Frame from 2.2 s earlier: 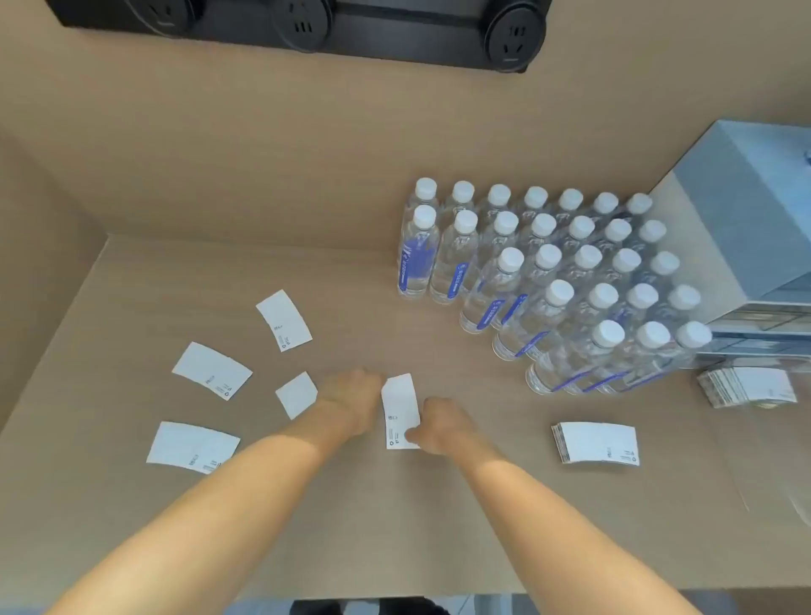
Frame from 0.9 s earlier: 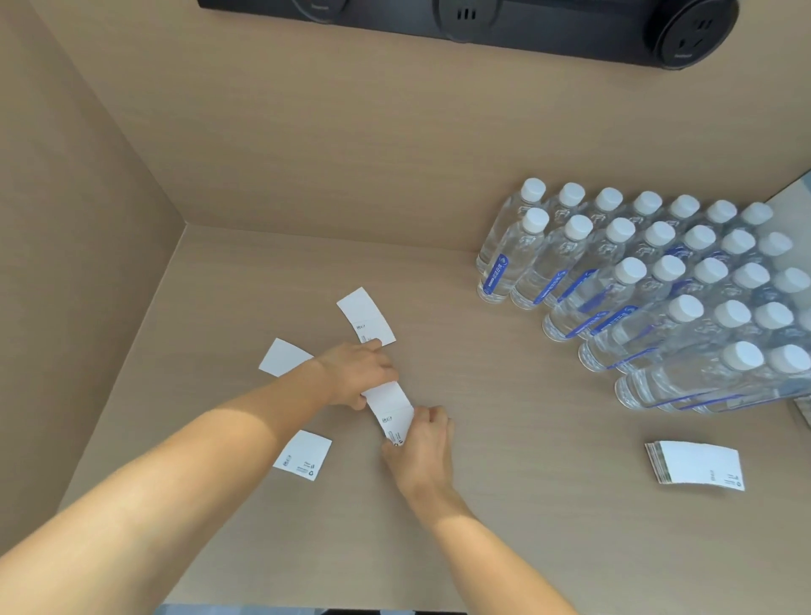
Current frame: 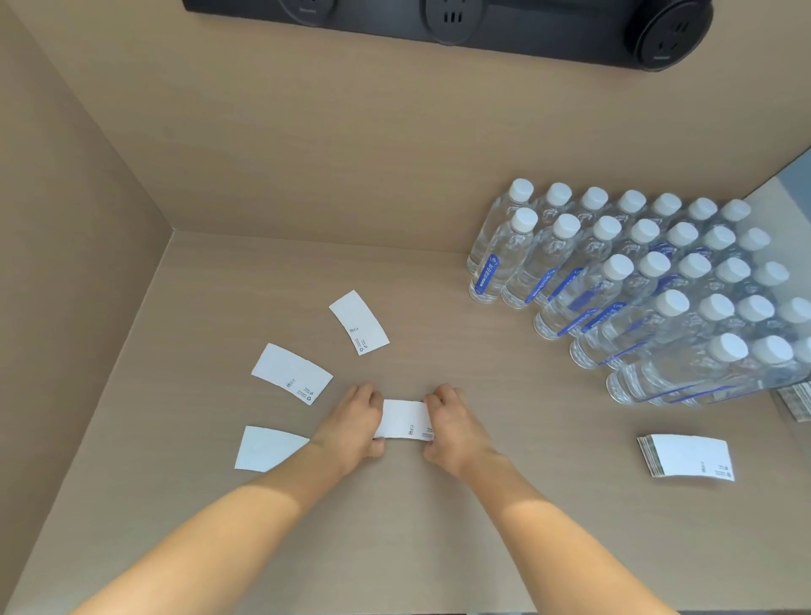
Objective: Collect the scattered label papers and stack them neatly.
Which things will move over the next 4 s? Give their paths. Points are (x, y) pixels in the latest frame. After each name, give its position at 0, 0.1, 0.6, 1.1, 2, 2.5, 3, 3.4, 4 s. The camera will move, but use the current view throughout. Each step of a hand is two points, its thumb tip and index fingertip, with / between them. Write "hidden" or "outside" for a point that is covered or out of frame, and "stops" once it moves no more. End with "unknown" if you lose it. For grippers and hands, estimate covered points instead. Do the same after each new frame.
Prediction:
white label paper: (360, 322) (360, 322) (360, 321) (361, 328) (389, 361) hidden hidden hidden hidden
left hand: (377, 431)/(374, 398) (379, 433)/(372, 403) (339, 346)/(348, 324) (326, 310)/(362, 285) (363, 373)/(361, 345) (381, 428)/(376, 401) (371, 427)/(375, 407) (314, 389)/(324, 357) (242, 375)/(271, 354)
right hand: (434, 436)/(429, 406) (435, 433)/(428, 405) (402, 377)/(409, 368) (351, 347)/(379, 324) (413, 383)/(411, 351) (433, 431)/(430, 409) (440, 427)/(432, 409) (386, 409)/(392, 375) (307, 392)/(311, 372)

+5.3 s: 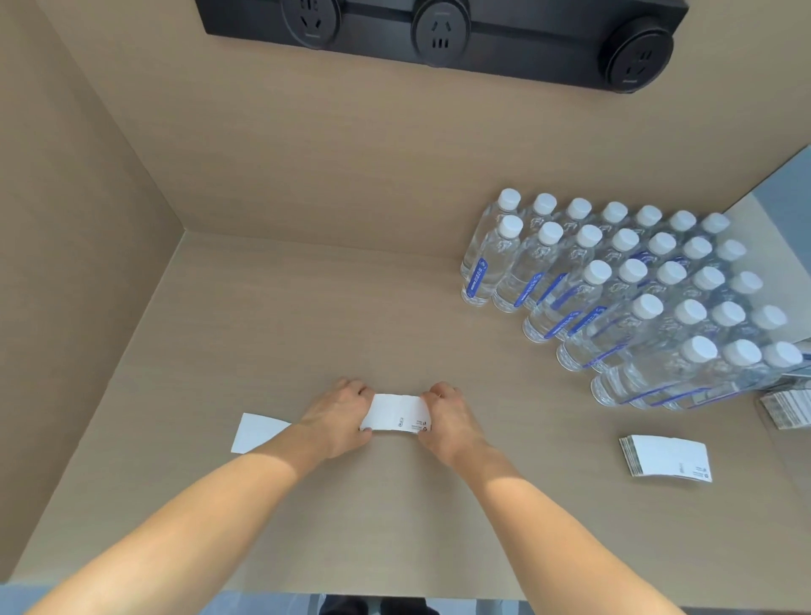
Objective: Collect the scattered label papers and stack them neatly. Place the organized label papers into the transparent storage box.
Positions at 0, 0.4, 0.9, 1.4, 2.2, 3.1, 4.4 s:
white label paper pile: (397, 413) (397, 412) (384, 416) (384, 416) hidden (391, 414) (458, 407)
white label paper: (261, 434) (261, 434) (290, 453) (258, 443) (340, 413) hidden hidden
left hand: (371, 421)/(366, 398) (362, 420)/(363, 407) (316, 423)/(320, 378) (229, 458)/(254, 415) (320, 425)/(322, 396) (358, 418)/(367, 401) (415, 412)/(419, 393)
right hand: (430, 425)/(424, 407) (430, 426)/(424, 405) (394, 420)/(405, 384) (288, 453)/(299, 418) (371, 430)/(376, 397) (425, 429)/(411, 404) (486, 434)/(487, 409)

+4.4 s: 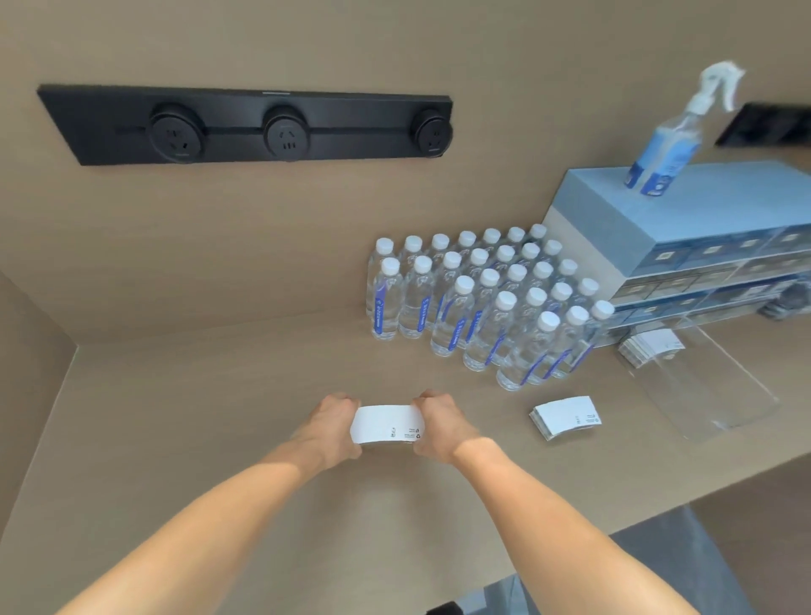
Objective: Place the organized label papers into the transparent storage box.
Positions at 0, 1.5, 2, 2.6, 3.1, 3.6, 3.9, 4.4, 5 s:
white label paper pile: (387, 424) (588, 404) (577, 408) (573, 413) (573, 416) (569, 416) (578, 412) (588, 410) (589, 411)
left hand: (352, 443)/(352, 425) (565, 424)/(551, 406) (566, 431)/(541, 406) (560, 437)/(546, 419) (546, 432)/(538, 418) (555, 441)/(538, 412) (548, 414)/(535, 418) (549, 371)/(573, 407) (560, 370)/(562, 402)
right hand: (418, 442)/(414, 420) (608, 414)/(597, 398) (598, 420)/(585, 400) (602, 417)/(583, 405) (600, 421)/(584, 407) (598, 437)/(581, 407) (608, 406)/(602, 389) (592, 362)/(582, 385) (587, 372)/(580, 387)

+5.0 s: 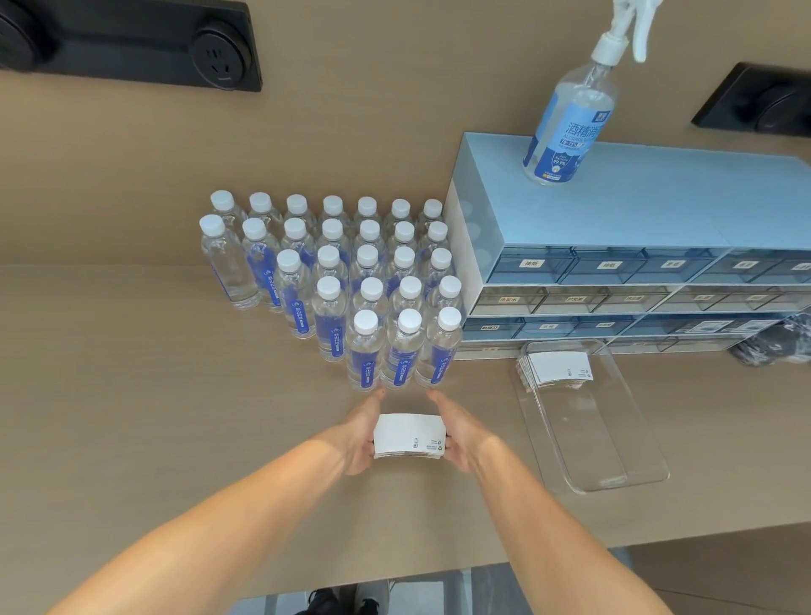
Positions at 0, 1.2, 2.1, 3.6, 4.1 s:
white label paper pile: (409, 435) (404, 435) (581, 408) (567, 412) (571, 412)
left hand: (384, 382)/(394, 417) (375, 446)/(383, 422) (553, 431)/(550, 395) (536, 418)/(534, 400) (541, 422)/(541, 395)
right hand: (423, 389)/(426, 403) (430, 447)/(422, 425) (606, 431)/(596, 401) (594, 421)/(570, 395) (595, 426)/(572, 394)

